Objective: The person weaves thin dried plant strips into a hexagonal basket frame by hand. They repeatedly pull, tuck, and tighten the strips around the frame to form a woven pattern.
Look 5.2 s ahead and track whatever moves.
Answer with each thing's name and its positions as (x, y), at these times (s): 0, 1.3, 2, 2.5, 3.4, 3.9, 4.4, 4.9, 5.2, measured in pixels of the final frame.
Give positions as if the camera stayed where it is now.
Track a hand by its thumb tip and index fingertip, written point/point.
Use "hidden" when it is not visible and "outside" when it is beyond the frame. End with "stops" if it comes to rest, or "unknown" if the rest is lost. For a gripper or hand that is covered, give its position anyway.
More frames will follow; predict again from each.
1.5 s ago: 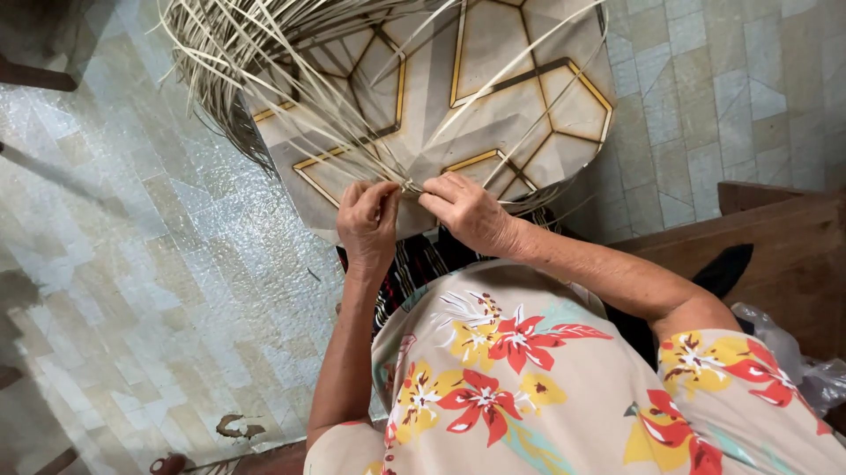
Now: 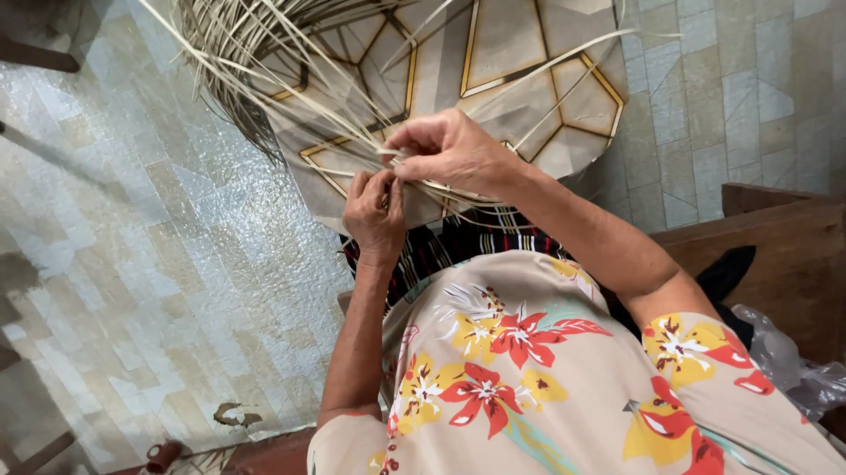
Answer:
right hand: (395, 175)/(386, 164) (404, 203)/(405, 197) (409, 187)/(429, 185) (390, 175)/(382, 166) (407, 196)/(409, 189) (417, 181)/(433, 182) (409, 169)/(409, 175) (412, 158)/(414, 158) (421, 187)/(422, 184)

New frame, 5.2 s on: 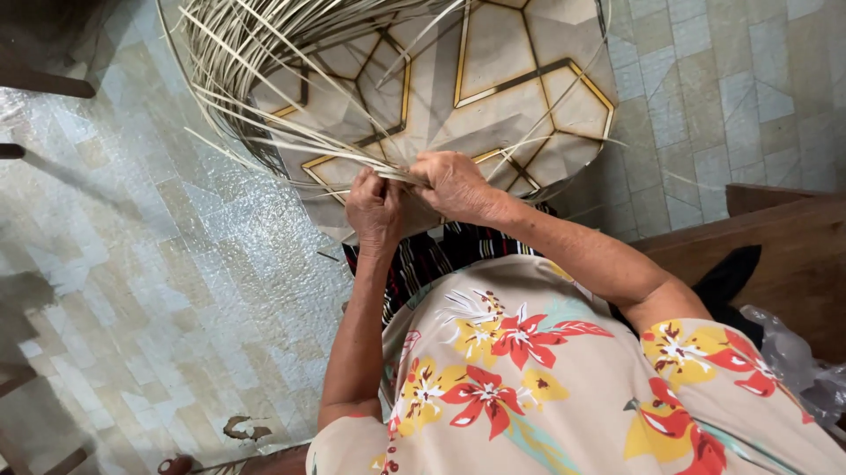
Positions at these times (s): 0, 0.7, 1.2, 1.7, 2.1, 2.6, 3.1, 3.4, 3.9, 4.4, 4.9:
partly woven bunch of dried plant strips: (403, 178) (401, 173) (416, 173) (420, 176) (413, 180) (406, 179) (414, 179) (429, 184) (428, 182) (433, 182) (413, 167)
left hand: (398, 171)/(389, 189) (399, 173)/(396, 168) (414, 171)/(413, 168) (252, 73)/(198, 87) (404, 170)/(396, 171) (400, 175)/(399, 175) (406, 180)/(403, 181) (416, 188)/(416, 185) (399, 189)/(412, 190) outside (388, 164)/(386, 154)
right hand: (417, 191)/(418, 189) (416, 228)/(421, 215) (429, 197)/(427, 165) (432, 181)/(428, 176) (421, 187)/(420, 183) (412, 192)/(403, 191) (544, 100)/(536, 99) (521, 106)/(533, 74) (434, 194)/(447, 203) (459, 185)/(456, 187) (440, 181)/(438, 181)

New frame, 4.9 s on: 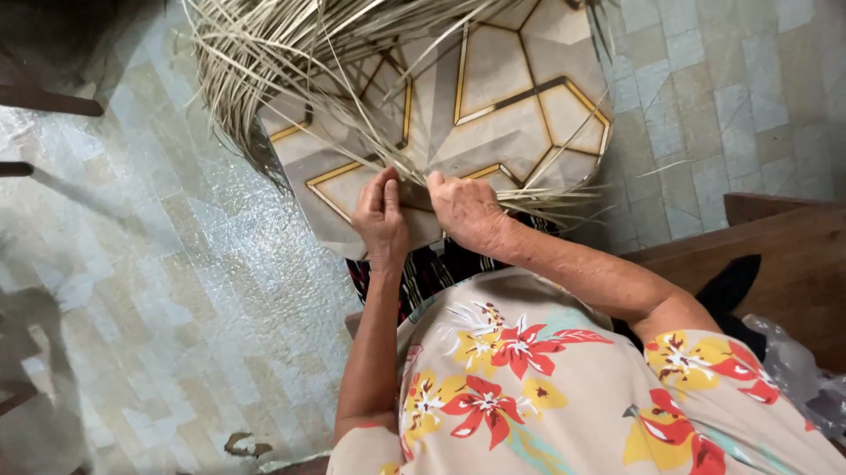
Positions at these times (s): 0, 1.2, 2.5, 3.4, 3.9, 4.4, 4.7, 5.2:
partly woven bunch of dried plant strips: (418, 182) (407, 170) (408, 192) (421, 189) (424, 186) (403, 173) (401, 172) (415, 176)
left hand: (393, 180)/(391, 170) (412, 175)/(394, 174) (282, 143)/(298, 147) (366, 178)/(367, 166) (442, 211)/(442, 198) (397, 180)/(400, 176) (395, 178)/(399, 182) (409, 183)/(408, 185)
right hand: (444, 196)/(442, 196) (400, 53)/(402, 62) (473, 247)/(474, 243) (457, 212)/(457, 214) (447, 206)/(444, 206) (414, 185)/(409, 183) (405, 182)/(407, 177) (438, 167)/(441, 167)

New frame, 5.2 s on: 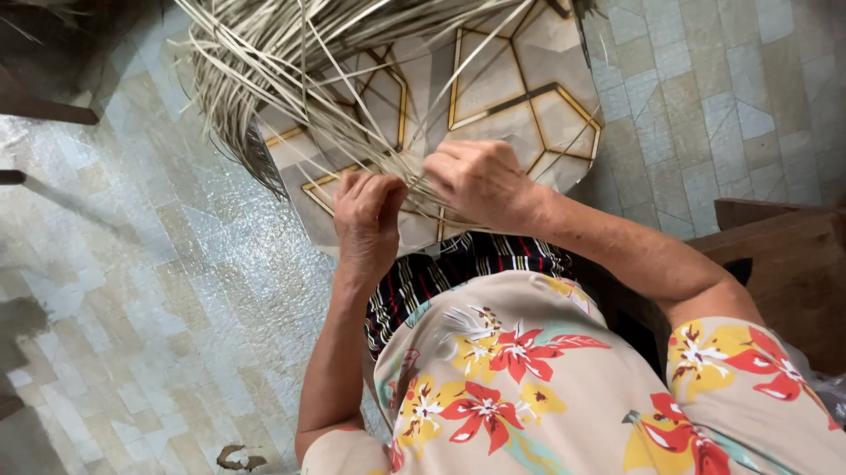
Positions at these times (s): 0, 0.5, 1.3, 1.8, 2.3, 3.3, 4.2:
partly woven bunch of dried plant strips: (411, 182) (411, 189) (402, 205) (404, 204) (396, 199) stops
left hand: (405, 189)/(404, 191) (375, 204)/(376, 210) (392, 206)/(391, 205) (394, 211)/(396, 201) (395, 207)/(397, 203) (396, 198)/(395, 199) (395, 199)/(395, 199)
right hand: (434, 173)/(437, 173) (638, 49)/(628, 32) (412, 213)/(412, 214) (410, 213)/(418, 214) (402, 195)/(384, 196) (385, 182)/(386, 179) (403, 224)/(408, 215)

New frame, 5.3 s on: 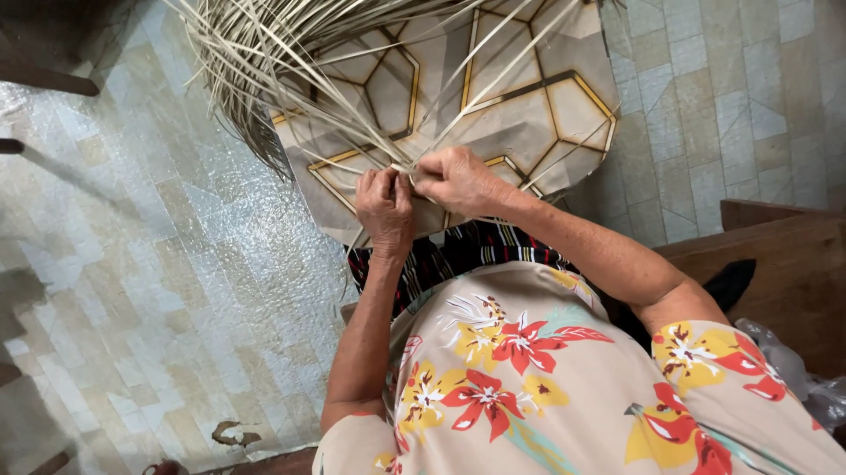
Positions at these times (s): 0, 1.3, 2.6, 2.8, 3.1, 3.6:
right hand: (420, 188)/(427, 185) (410, 188)/(414, 180) (409, 152)/(418, 152) (406, 155)/(407, 154) (399, 159)/(400, 155) (480, 173)/(486, 173)

